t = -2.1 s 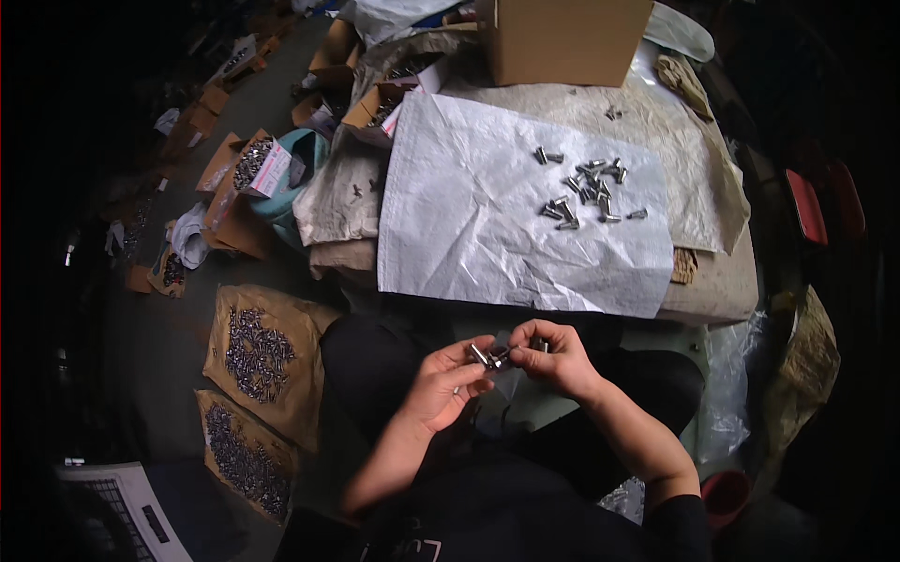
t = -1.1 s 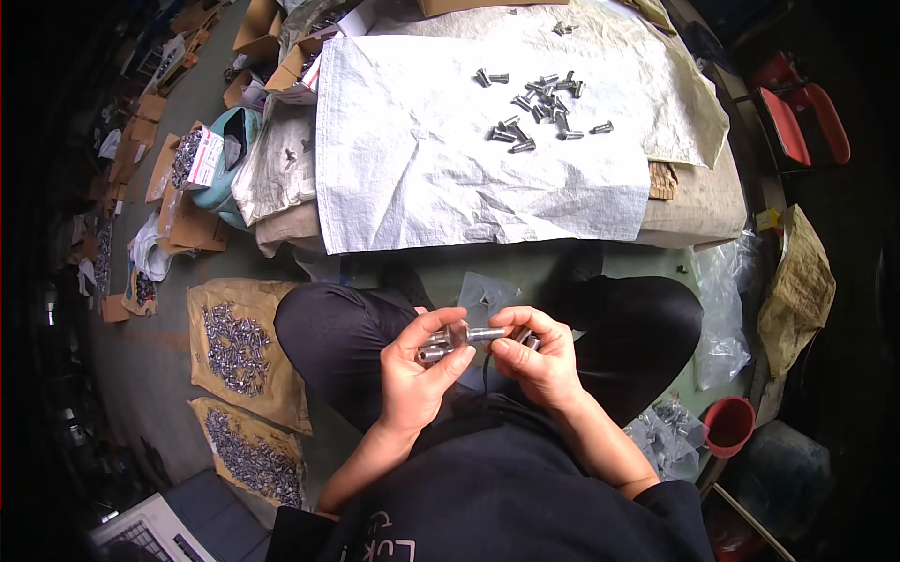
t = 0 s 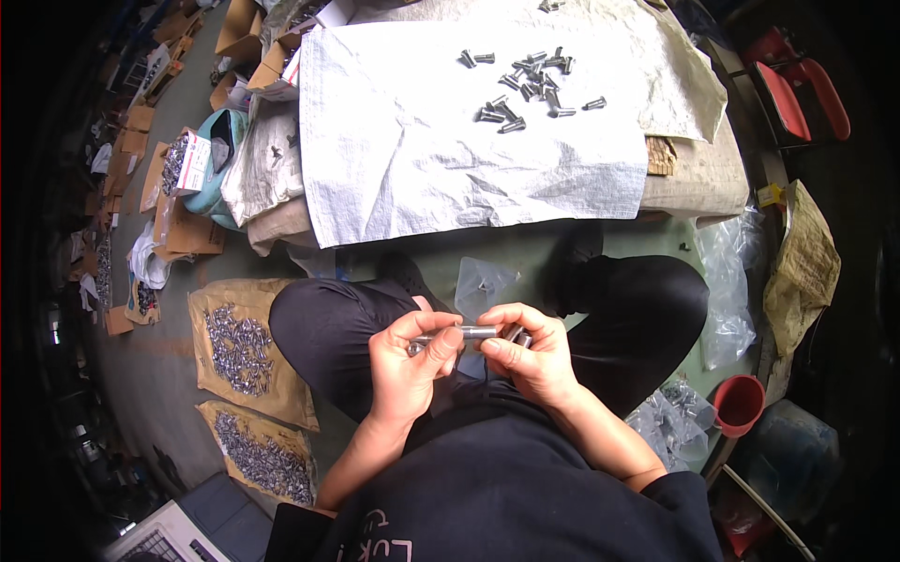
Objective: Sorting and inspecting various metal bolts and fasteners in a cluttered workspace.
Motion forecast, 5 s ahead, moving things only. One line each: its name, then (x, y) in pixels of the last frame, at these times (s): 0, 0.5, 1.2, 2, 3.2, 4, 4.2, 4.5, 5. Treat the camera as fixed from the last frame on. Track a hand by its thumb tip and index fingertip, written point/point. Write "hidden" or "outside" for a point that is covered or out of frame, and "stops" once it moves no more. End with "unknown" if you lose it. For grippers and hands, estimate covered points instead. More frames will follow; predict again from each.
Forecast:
first handful of steel bolts: (499, 334) (499, 336) (494, 352) (502, 340) (504, 346) (511, 346) (512, 345) (510, 343) (512, 354)
left hand: (454, 332)/(456, 323) (443, 323)/(464, 322) (471, 350)/(460, 322) (467, 357)/(461, 325) (461, 358)/(441, 350) (466, 352)/(458, 336) (467, 352)/(463, 340) (459, 353)/(456, 332) (431, 327)/(448, 310)
right hand: (488, 344)/(485, 318) (492, 344)/(488, 323) (470, 367)/(471, 343) (489, 348)/(486, 331) (476, 362)/(475, 344) (485, 357)/(483, 338) (485, 355)/(483, 334) (484, 355)/(480, 330) (515, 329)/(502, 333)

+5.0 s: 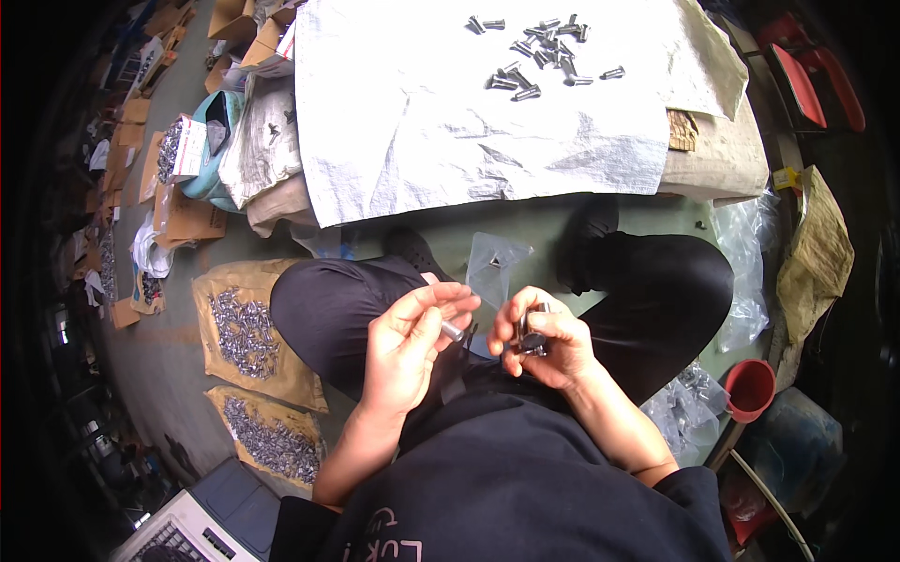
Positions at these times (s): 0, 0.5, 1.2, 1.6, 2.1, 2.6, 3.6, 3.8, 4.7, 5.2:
first handful of steel bolts: (530, 339) (524, 326) (520, 339) (521, 331) (527, 318) (542, 252) (489, 262) (485, 261) hidden hidden
single steel bolt: (451, 332) (492, 320) (499, 320) (496, 311) (316, 71) hidden hidden hidden hidden hidden
second handful of steel bolts: (513, 81) (513, 81) (513, 81) (513, 81) (513, 81) (513, 81) (513, 81) (513, 81) (504, 62) (494, 34)
left hand: (441, 310)/(460, 291) (477, 318)/(466, 291) (483, 340)/(485, 334) (483, 327)/(480, 309) (301, 79)/(308, 81) (306, 38)/(319, 39) (468, 275)/(467, 256) (462, 273)/(455, 253) (509, 82)/(520, 71) (514, 37)/(510, 25)
right hand: (533, 312)/(519, 315) (492, 333)/(490, 311) (506, 326)/(494, 306) (506, 316)/(496, 300) (529, 298)/(514, 291) (547, 252)/(537, 237) (488, 276)/(491, 264) (501, 290)/(498, 285) (495, 307)/(491, 298) (495, 309)/(491, 299)

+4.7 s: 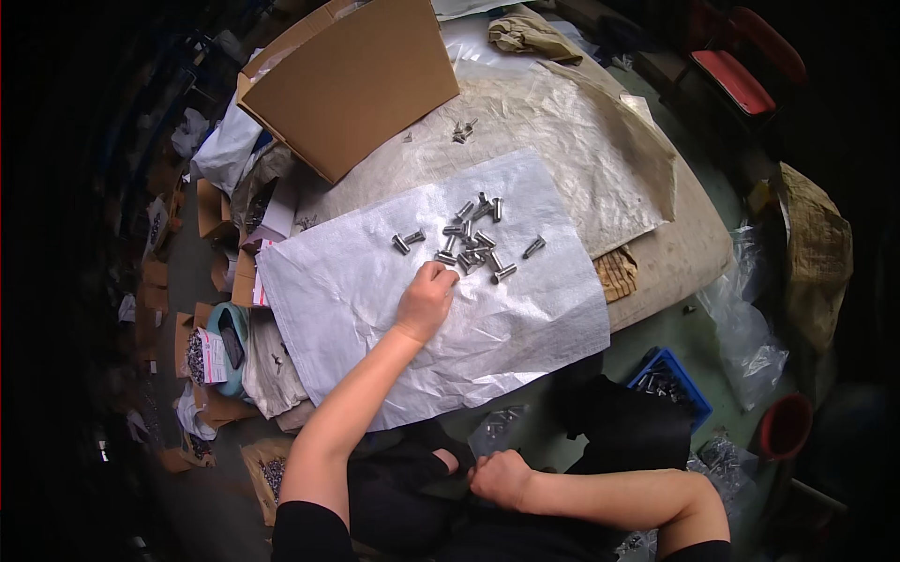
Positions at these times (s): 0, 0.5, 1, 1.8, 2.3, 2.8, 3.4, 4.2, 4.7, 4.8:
second handful of steel bolts: (437, 270) (425, 233) (470, 242) (442, 224) (423, 246) (408, 332) (402, 481) (422, 515) (436, 515) (436, 513)
left hand: (448, 288)/(454, 275) (442, 230)/(436, 217) (506, 258)/(496, 226) (456, 225)/(460, 204) (403, 231)/(421, 221) (383, 306)/(394, 302) (368, 463)/(375, 459) (396, 497)/(405, 495) (411, 498)/(424, 494) (412, 495)/(423, 491)
right hand: (484, 485)/(482, 476) (486, 485)/(483, 475) (483, 486)/(481, 475) (478, 482)/(478, 476) (478, 482)/(479, 474) (468, 433)/(477, 421) (413, 518)/(415, 506) (437, 515)/(455, 509) (456, 514)/(466, 513) (463, 508)/(464, 514)

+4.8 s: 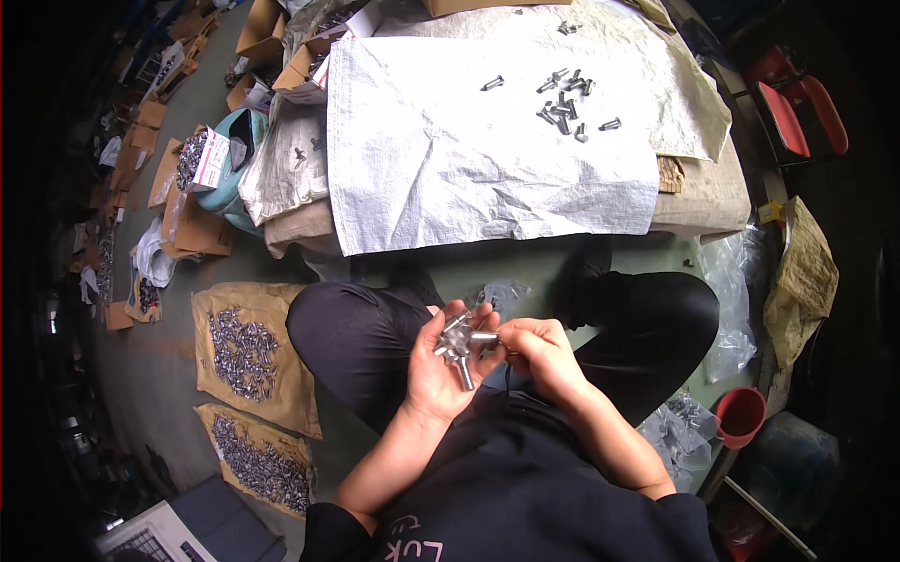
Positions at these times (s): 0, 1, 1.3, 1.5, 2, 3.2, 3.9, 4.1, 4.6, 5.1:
second handful of steel bolts: (460, 343) (455, 360) (459, 358) (470, 369) (472, 355) (481, 353) (493, 354) (533, 346) (523, 365) (533, 353)
left hand: (437, 313)/(458, 306) (450, 337)/(475, 324) (477, 357)/(483, 329) (483, 364)/(490, 328) (470, 359)/(473, 325) (448, 328)/(474, 324) (479, 357)/(477, 333) (454, 345)/(475, 320) (442, 327)/(465, 302) (340, 89)/(359, 92)
right hand: (502, 335)/(494, 348) (517, 369)/(490, 360) (499, 366)/(489, 357) (490, 350)/(484, 349) (495, 340)/(488, 349) (523, 340)/(523, 344) (485, 359)/(488, 335) (536, 329)/(526, 320) (499, 351)/(493, 355) (518, 324)/(520, 337)

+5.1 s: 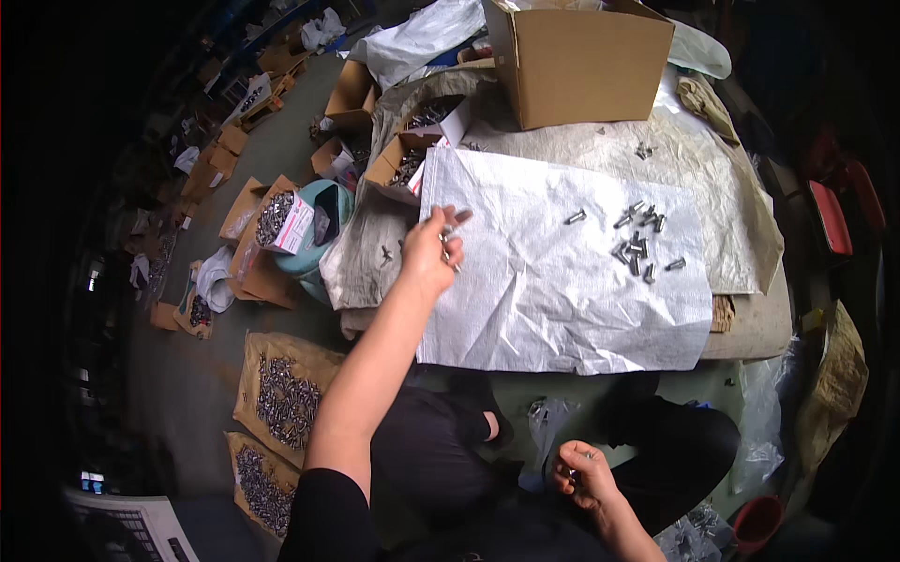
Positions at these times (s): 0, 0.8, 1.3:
second handful of steel bolts: (572, 473) (572, 439) (571, 444)
left hand: (432, 205)/(450, 211) (523, 367)/(540, 336) (534, 435)/(538, 377)
right hand: (565, 448)/(564, 459) (560, 420)/(553, 421) (545, 441)/(550, 422)

